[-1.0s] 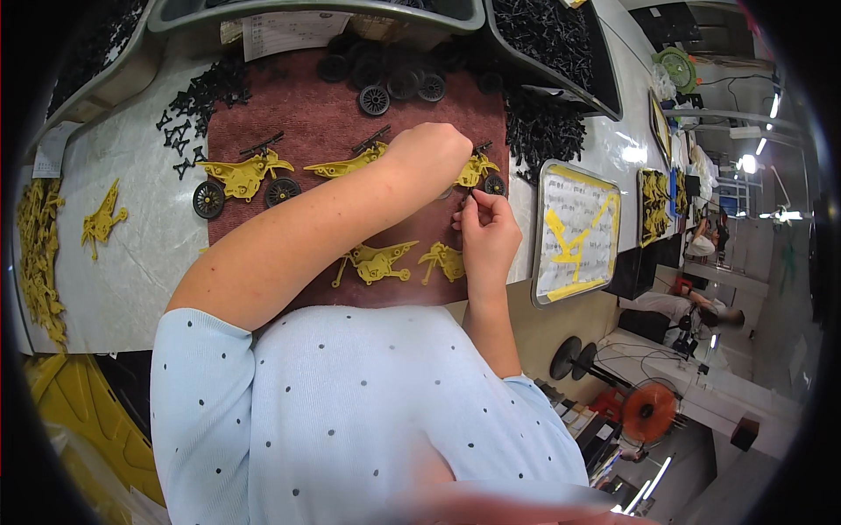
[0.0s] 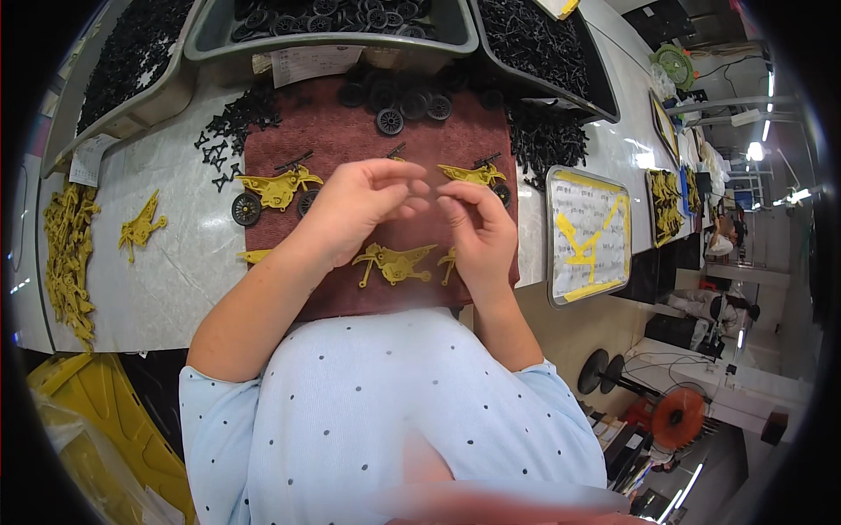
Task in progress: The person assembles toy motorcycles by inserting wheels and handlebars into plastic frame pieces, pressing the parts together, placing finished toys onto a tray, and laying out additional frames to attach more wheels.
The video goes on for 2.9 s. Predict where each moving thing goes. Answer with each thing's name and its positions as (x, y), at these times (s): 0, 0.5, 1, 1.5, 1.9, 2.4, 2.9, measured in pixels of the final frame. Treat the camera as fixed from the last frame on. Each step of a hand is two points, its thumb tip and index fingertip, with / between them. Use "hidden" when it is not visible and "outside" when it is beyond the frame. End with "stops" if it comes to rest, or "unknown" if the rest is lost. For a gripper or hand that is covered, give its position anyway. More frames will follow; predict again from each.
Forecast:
small metal pin: (436, 192) (422, 190) (412, 196) (412, 196) (402, 198) (401, 197) hidden
left hand: (407, 187)/(423, 176) (360, 175)/(364, 160) (361, 184)/(360, 174) (364, 183)/(361, 176) (358, 185)/(359, 184) (360, 186)/(361, 185) (360, 184)/(359, 178)
right hand: (436, 204)/(440, 189) (424, 204)/(425, 189) (421, 208)/(418, 194) (419, 206)/(417, 187) (407, 208)/(409, 196) (401, 210)/(400, 206) (405, 210)/(410, 195)

